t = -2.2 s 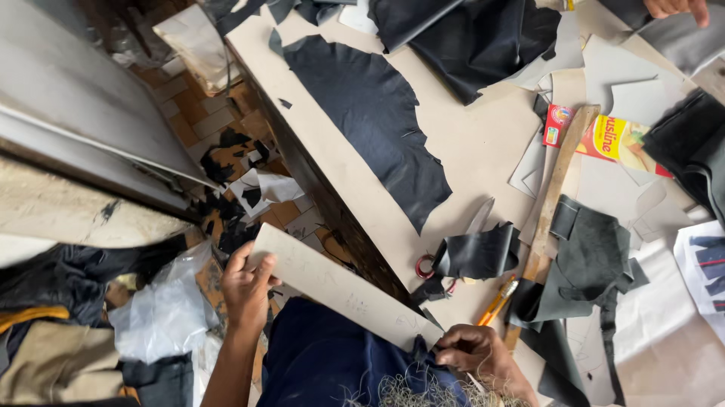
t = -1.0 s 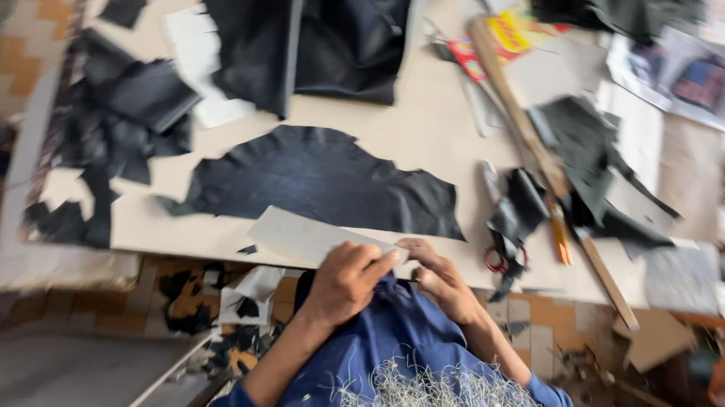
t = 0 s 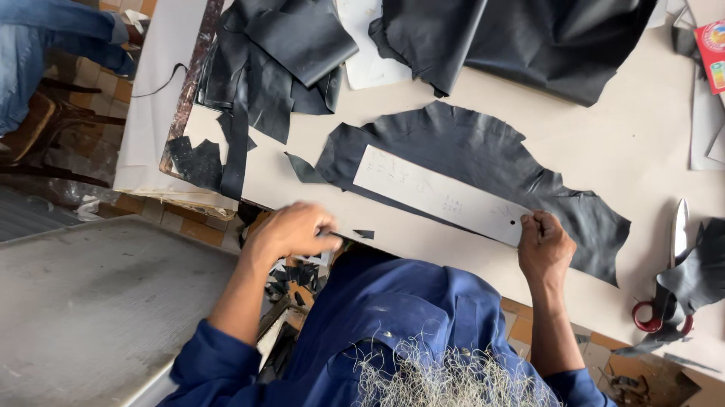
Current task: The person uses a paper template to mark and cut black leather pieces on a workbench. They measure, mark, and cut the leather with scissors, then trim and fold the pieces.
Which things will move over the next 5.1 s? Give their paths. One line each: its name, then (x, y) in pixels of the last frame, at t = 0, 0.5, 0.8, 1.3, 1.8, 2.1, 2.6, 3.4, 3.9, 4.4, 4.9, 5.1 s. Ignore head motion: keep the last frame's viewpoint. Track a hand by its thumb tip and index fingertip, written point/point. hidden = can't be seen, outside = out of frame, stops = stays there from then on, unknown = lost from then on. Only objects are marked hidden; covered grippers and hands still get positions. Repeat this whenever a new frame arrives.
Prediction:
long paper template: (442, 197) (422, 189) (432, 188) (436, 193) (439, 191) (428, 187) (433, 186) (429, 187) (425, 184) (421, 189) (399, 181) (389, 184)
small pale tailor's chalk: hidden hidden hidden hidden hidden hidden hidden hidden hidden hidden (324, 162) (303, 158)
left hand: (333, 241)/(331, 225) (354, 135)/(330, 119) (354, 135)/(340, 129) (319, 98)/(311, 98) (313, 168)/(315, 158) (351, 172)/(354, 164) (350, 185)/(354, 172) (356, 192)/(360, 180) (423, 198)/(404, 168) (406, 202)/(391, 170) (388, 193)/(375, 176) (385, 189)/(372, 182)
right hand: (527, 214)/(530, 211) (392, 215)/(396, 179) (359, 215)/(350, 174) (366, 222)/(357, 180) (365, 219)/(356, 178) (356, 214)/(351, 174) (498, 236)/(506, 222) (504, 230)/(515, 225) (678, 300)/(702, 281) (680, 281)/(696, 274) (336, 161)/(326, 152) (313, 159)/(298, 154)

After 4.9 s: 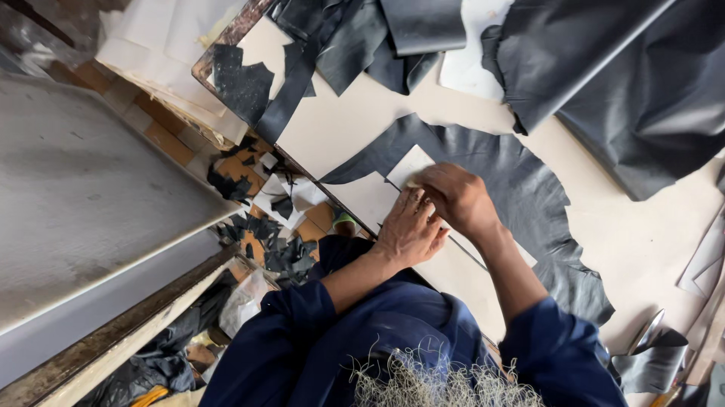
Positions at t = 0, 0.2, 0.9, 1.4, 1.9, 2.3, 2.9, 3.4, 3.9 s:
long paper template: (462, 226) (454, 226) (464, 224) (473, 228) (451, 225) (452, 228) (474, 239) (485, 227) (482, 219)
small pale tailor's chalk: (412, 183) (374, 155) (515, 157) (540, 280) (570, 291) (580, 293) (564, 307) (572, 301) (591, 256)
left hand: (447, 233)/(439, 207) (444, 226)/(430, 210) (449, 232)/(455, 192) (459, 250)/(479, 220) (452, 241)/(487, 241) (461, 241)/(509, 256) (454, 270)/(482, 248) (468, 266)/(497, 237) (464, 260)/(492, 228)
right hand: (425, 188)/(421, 174) (396, 170)/(385, 159) (516, 169)/(523, 164) (523, 289)/(532, 285) (538, 289)/(549, 288) (543, 289)/(553, 287) (534, 306)/(542, 305) (544, 301)/(550, 299) (556, 259)/(565, 256)

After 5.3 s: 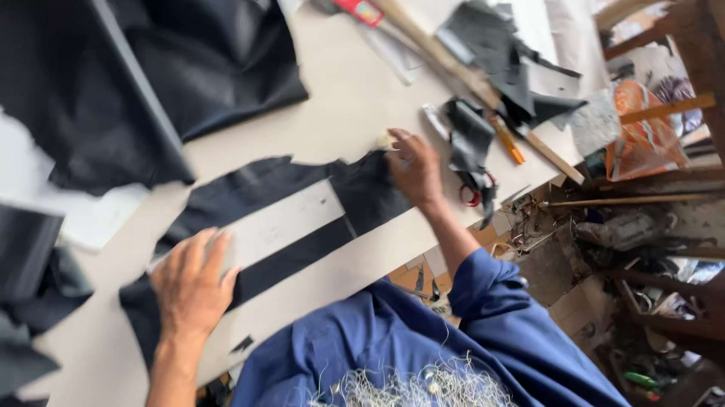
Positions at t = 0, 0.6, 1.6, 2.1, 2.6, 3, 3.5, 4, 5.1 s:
long paper template: (255, 235) (271, 180) (355, 73) stops
yellow and white tape measure: hidden outside outside outside outside outside (413, 168) (419, 178) (388, 200)
crumpled black leather scrap: (470, 138) (469, 150) (515, 71) stops
left hand: (238, 273)/(228, 236) (257, 183)/(252, 170) (321, 168)/(301, 155) (324, 211)/(303, 201) (303, 182)/(285, 175) (310, 175)/(297, 166) (332, 257)/(331, 250) (396, 274)/(387, 267) (223, 270)/(209, 273)
right hand: (389, 156)/(390, 134) (487, 146)/(507, 130) (405, 24)/(400, 12) unknown

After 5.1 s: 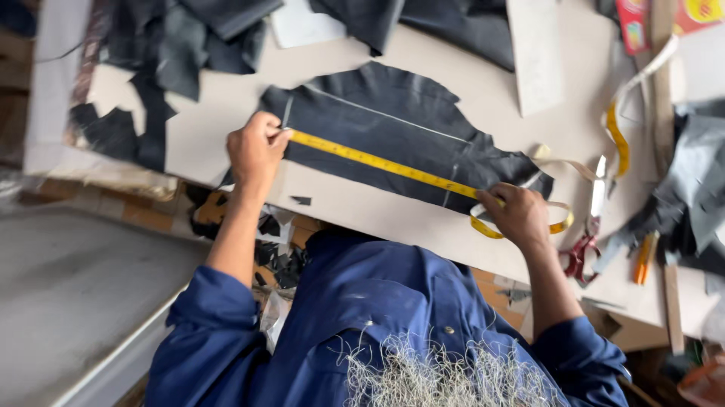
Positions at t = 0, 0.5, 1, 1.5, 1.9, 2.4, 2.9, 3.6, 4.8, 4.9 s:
red-handled scissors: (590, 226) (590, 226) (590, 226) (590, 226) (590, 226) (590, 226) (574, 228) (557, 295) (485, 297) (479, 290)
small pale tailor's chalk: (542, 153) (542, 153) (542, 153) (536, 152) (441, 177) (470, 162) (541, 146) stops
yellow and white tape measure: (464, 190) (457, 188) (475, 193) (470, 193) (431, 180) (449, 188) (519, 189) (713, 133) (645, 90) (645, 90)
left hand: (289, 132)/(277, 124) (286, 134)/(257, 126) (285, 136)/(264, 129) (282, 132)/(268, 125) (283, 132)/(268, 123) (314, 140)/(315, 128) (504, 166)/(497, 163) (684, 99)/outside (459, 159)/(459, 158) (443, 179)/(444, 176)
right hand: (479, 193)/(488, 196) (470, 192)/(478, 194) (506, 178)/(514, 176) (530, 153)/(543, 144) (441, 178)/(446, 167) (471, 161)/(480, 154) (574, 268)/(583, 264) (549, 312)/(536, 307) (511, 323)/(493, 337) (510, 314)/(494, 338)

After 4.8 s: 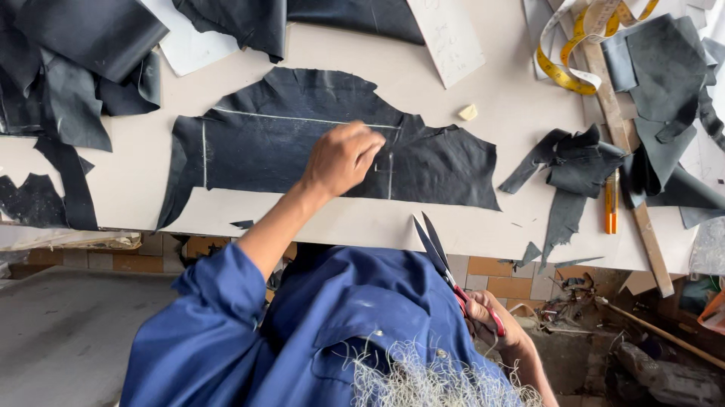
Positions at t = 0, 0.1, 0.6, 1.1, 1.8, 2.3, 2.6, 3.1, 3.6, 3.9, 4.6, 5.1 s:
large black leather piece: (300, 147) (300, 147) (305, 144) (301, 144) (300, 142) (258, 163) (233, 167) (239, 170) (242, 173) (248, 168) (265, 169) (267, 169)
red-handled scissors: (451, 280) (441, 274) (397, 231) (396, 224) (397, 179) (454, 165) (422, 214) (425, 199) (391, 198) (381, 190) (340, 178) (302, 152)
wide black leather offcut: hidden hidden hidden hidden hidden (364, 167) (291, 190) (264, 199) (246, 174) stops
left hand: (380, 147)/(381, 146) (369, 171)/(369, 169) (365, 189)/(367, 186) (363, 184)/(366, 184) (363, 190)/(363, 190) (322, 232)/(311, 232) (301, 209)/(294, 204) (288, 209)/(284, 212) (297, 214)/(292, 214) (298, 214)/(294, 214) (300, 214)/(293, 216) (302, 219)/(292, 216)
right hand: (474, 305)/(463, 321) (469, 297)/(462, 322) (381, 251)/(387, 267) (379, 235)/(384, 259) (389, 194)/(394, 213) (435, 183)/(444, 196) (426, 236)/(450, 245) (439, 213)/(447, 229) (390, 224)/(416, 226) (377, 220)/(406, 220) (323, 200)/(355, 204) (291, 178)/(321, 183)

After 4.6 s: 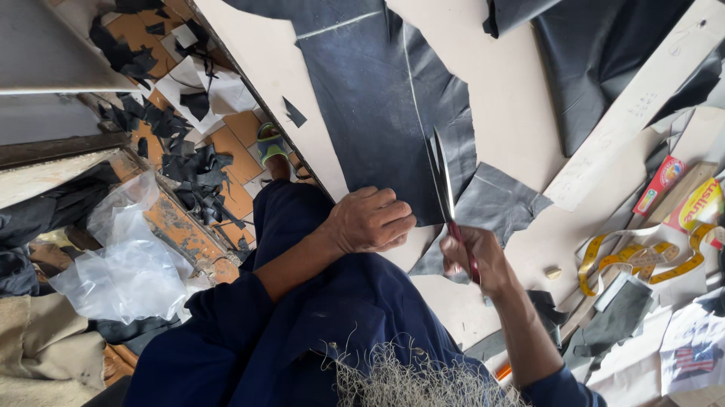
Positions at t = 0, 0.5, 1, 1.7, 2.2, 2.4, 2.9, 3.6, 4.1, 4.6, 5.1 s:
large black leather piece: (379, 119) (375, 116) (377, 115) (411, 126) (428, 172) (422, 182) (418, 180) (432, 201) (381, 154) (370, 144) (352, 140)
red-handled scissors: (450, 215) (434, 152) (420, 116) (478, 145) (363, 258) (359, 227) (355, 180) (475, 295) (484, 288) stops
small pale tailor's chalk: (553, 272) (553, 272) (553, 272) (553, 272) (553, 272) (553, 272) (553, 272) (553, 272) (524, 231) (432, 218) (400, 155)
narrow black leather offcut strip: hidden hidden hidden hidden hidden hidden hidden (347, 107) (238, 11) stops
left hand: (406, 219)/(402, 218) (403, 225)/(403, 219) (404, 223)/(404, 216) (433, 231)/(439, 223) (342, 121)/(354, 115) (343, 134)/(345, 131) (335, 140)/(338, 137) (360, 95)/(372, 87) (357, 94)/(351, 83) (364, 130)/(393, 130) (341, 133)/(411, 138)
right hand: (440, 233)/(446, 251) (427, 182)/(437, 205) (416, 149)/(435, 175) (459, 168)/(465, 195) (359, 293)/(335, 291) (338, 254)/(312, 256) (310, 196)/(290, 214) (413, 273)/(405, 280) (505, 233)/(518, 227) (418, 220)/(425, 208) (380, 153)/(393, 154)

